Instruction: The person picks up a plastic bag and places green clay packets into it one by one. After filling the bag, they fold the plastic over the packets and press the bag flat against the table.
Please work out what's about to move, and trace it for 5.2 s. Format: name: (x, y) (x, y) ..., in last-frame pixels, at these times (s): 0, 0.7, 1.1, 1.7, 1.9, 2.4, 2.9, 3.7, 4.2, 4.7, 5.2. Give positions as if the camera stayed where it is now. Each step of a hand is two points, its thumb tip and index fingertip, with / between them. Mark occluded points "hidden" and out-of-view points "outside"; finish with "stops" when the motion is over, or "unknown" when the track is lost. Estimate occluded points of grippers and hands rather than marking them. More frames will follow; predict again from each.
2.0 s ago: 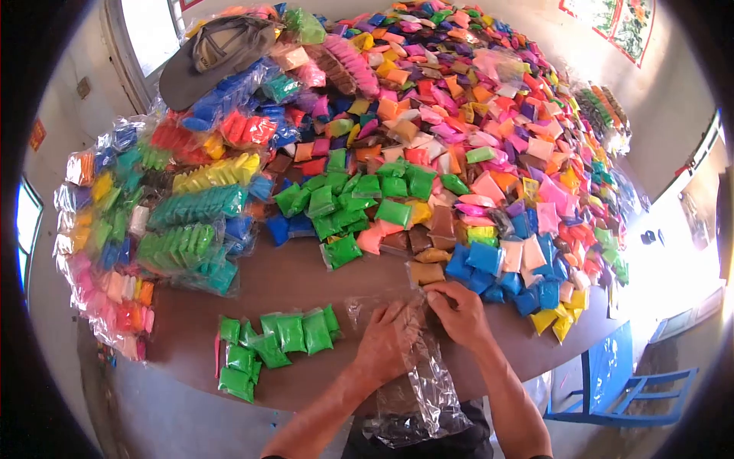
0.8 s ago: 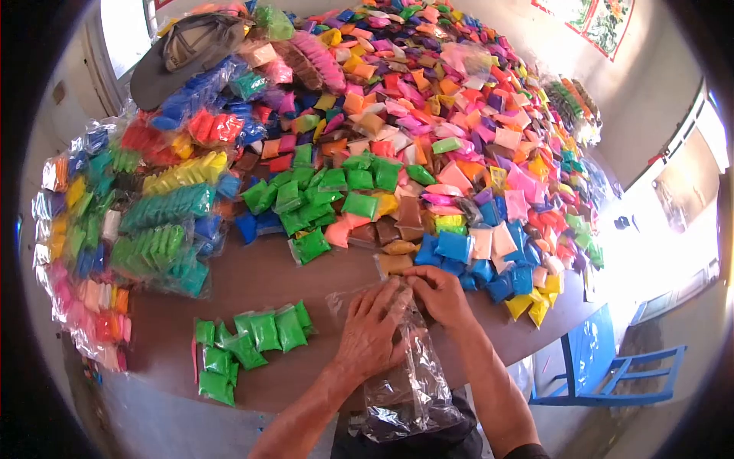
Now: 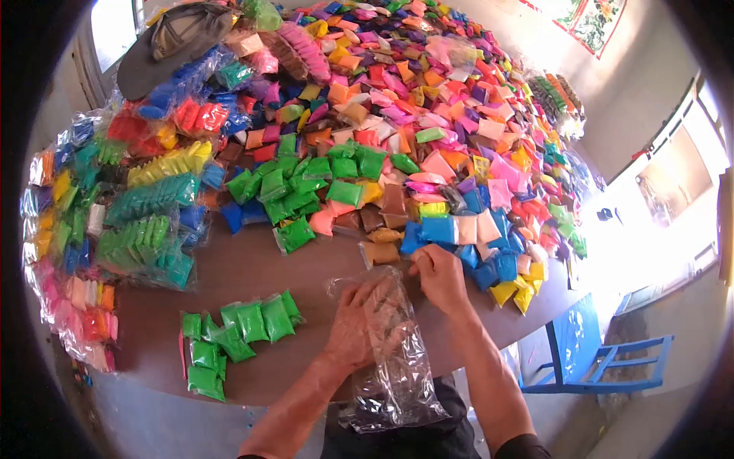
clear plastic bag: (390, 353) (391, 354) (390, 346) (382, 344) (386, 343) (375, 341) (376, 335) (373, 334) (372, 335) (374, 333) (383, 340)
left hand: (405, 327)/(398, 290) (405, 327)/(399, 291) (403, 321)/(396, 283) (392, 313)/(376, 281) (392, 336)/(380, 302) (353, 391)/(358, 381) (359, 396)/(367, 383) (328, 382)/(346, 364) (329, 381)/(339, 373) (316, 386)/(331, 373) (319, 385)/(318, 370)
right hand: (416, 256)/(413, 261) (405, 262)/(409, 271) (414, 272)/(413, 270) (411, 412)/(446, 371) (425, 393)/(450, 366) (428, 380)/(446, 359) (381, 388)/(368, 371) (374, 384)/(363, 363) (373, 383)/(359, 359) (374, 383)/(367, 354) (378, 403)/(386, 373)

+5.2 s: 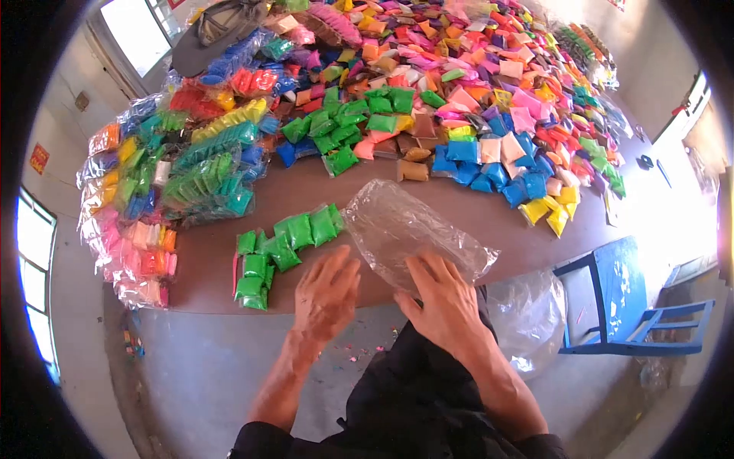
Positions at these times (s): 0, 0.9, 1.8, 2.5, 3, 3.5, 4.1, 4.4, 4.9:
clear plastic bag: (413, 239) (413, 239) (413, 239) (413, 239) (413, 239) (409, 229) (414, 223) (408, 223) (409, 229)
bunch of green clay packets: (309, 228) (310, 220) (384, 299) (396, 322) (415, 292) (461, 253) (462, 261) (456, 265) (455, 263)
left hand: (352, 281)/(352, 262) (315, 229)/(316, 206) (386, 330)/(385, 300) (389, 335)/(389, 292) (410, 308)/(403, 287) (457, 269)/(450, 249) (458, 279)/(455, 252) (457, 278)/(457, 246) (366, 263)/(351, 232)
right hand: (404, 294)/(412, 262) (434, 336)/(429, 323) (401, 301)/(399, 281) (403, 338)/(409, 294) (478, 291)/(489, 264) (486, 255)/(482, 249) (481, 245)/(477, 236) (471, 246)/(466, 235) (474, 247)/(471, 236)

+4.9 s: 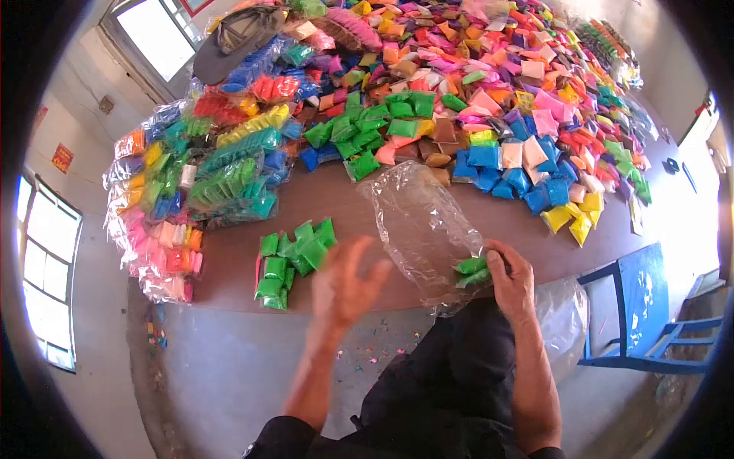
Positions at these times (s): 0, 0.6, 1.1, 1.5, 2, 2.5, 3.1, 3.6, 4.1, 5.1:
clear plastic bag: (427, 235) (428, 236) (423, 236) (423, 235) (420, 228) (423, 228) (429, 226) stops
bunch of green clay packets: (318, 247) (322, 238) (324, 243) (344, 229) (461, 245) (467, 253) (474, 250) (473, 249) (479, 247) (473, 254)
left hand: (382, 269)/(368, 238) (324, 248)/(320, 213) (324, 256)/(320, 225) (344, 239)/(335, 212) (467, 255)/(455, 233) (468, 272)/(464, 241) (465, 263)/(462, 247) (461, 257)/(463, 237) (467, 256)/(470, 237) (467, 259)/(465, 236)
right hand: (492, 255)/(489, 244) (492, 254)/(490, 245) (493, 255)/(490, 246) (493, 254)/(490, 244) (492, 253)/(491, 242) (491, 251)/(491, 243) (491, 249)/(493, 241) (490, 249)/(492, 238) (498, 247)/(496, 233) (483, 243)/(478, 229)

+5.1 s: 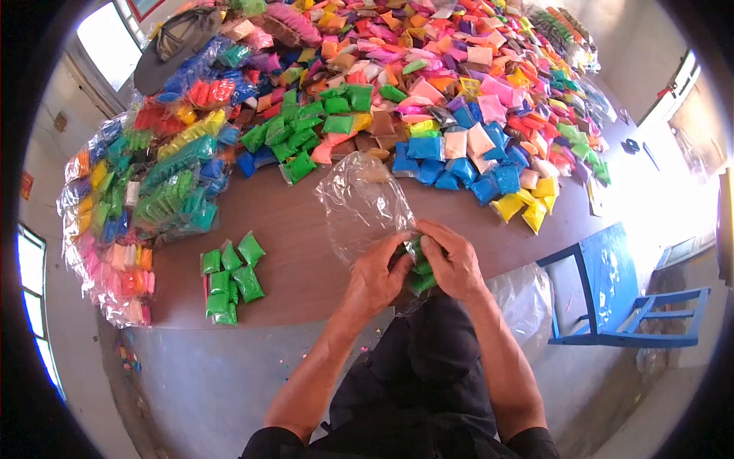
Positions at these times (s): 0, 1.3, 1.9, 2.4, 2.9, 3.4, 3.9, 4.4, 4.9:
bunch of green clay packets: (248, 274) (251, 251) (247, 239) (329, 250) (390, 224) (407, 232) (410, 234) (412, 238) (410, 240)
left hand: (411, 259)/(407, 234) (248, 258)/(239, 242) (246, 245)/(239, 219) (318, 262)/(310, 239) (391, 239)/(376, 222) (397, 251)/(396, 216) (398, 246)/(398, 224) (396, 235)/(399, 225) (386, 236)/(385, 220)

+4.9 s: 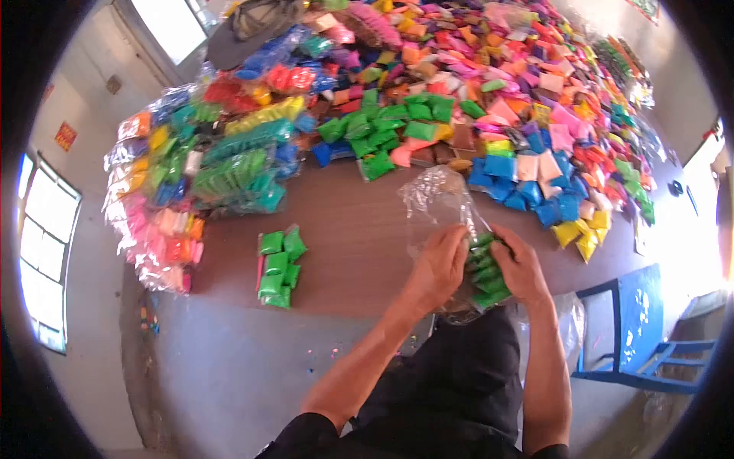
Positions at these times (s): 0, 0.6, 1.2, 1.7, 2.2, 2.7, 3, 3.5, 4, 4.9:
bunch of green clay packets: (274, 291) (274, 291) (364, 279) (469, 227) (477, 227) (476, 228) (480, 230) (474, 232) stops
bunch of green clay packets: (281, 267) (281, 267) (281, 267) (281, 267) (281, 267) (281, 267) (281, 267) (281, 267) (291, 277) (328, 277)
left hand: (461, 244)/(461, 229) (289, 317)/(268, 289) (361, 294)/(354, 272) (466, 238)/(462, 213) (472, 235)/(470, 217) (469, 236)/(467, 210) (468, 233)/(468, 215) (380, 273)/(372, 247) (302, 291)/(283, 268) (318, 293)/(314, 272)
right hand: (493, 246)/(490, 227) (492, 248)/(488, 230) (496, 244)/(490, 231) (496, 240)/(489, 223) (492, 226)/(486, 209) (489, 227)/(482, 209) (489, 228)/(483, 209) (491, 228)/(488, 207) (491, 230)/(487, 211) (489, 229)/(485, 212)

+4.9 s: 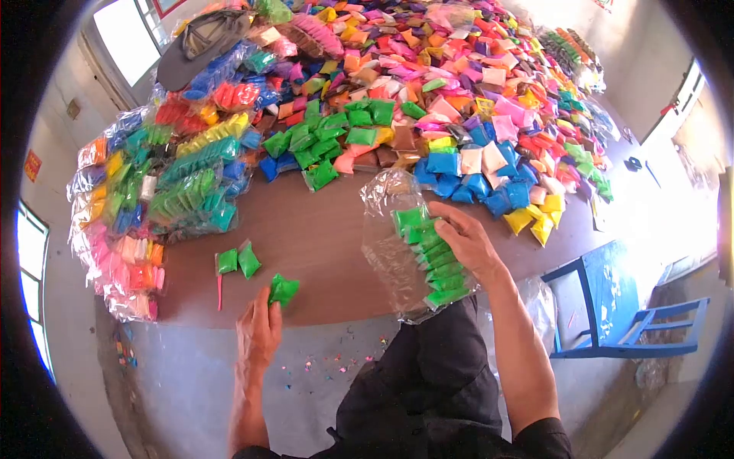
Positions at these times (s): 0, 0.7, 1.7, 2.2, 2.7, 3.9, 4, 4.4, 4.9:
bunch of green clay packets: (417, 227) (419, 226) (421, 230) (423, 229) (422, 229) (425, 232) (425, 233) (426, 236) (431, 239)
bunch of green clay packets: (282, 289) (389, 204) (394, 201) (394, 206) (395, 204) (399, 207) (399, 207) (415, 209) (423, 215)
left hand: (275, 306)/(268, 286) (385, 217)/(377, 206) (398, 213)/(382, 184) (396, 229)/(383, 235) (397, 230)/(393, 228) (395, 237)/(390, 225) (392, 234)/(384, 217) (403, 218)/(403, 194) (409, 222)/(414, 200)
right hand: (436, 225)/(431, 209) (437, 226)/(434, 207) (438, 226)/(434, 205) (437, 227)/(433, 205) (439, 225)/(434, 205) (436, 209)/(432, 208) stops

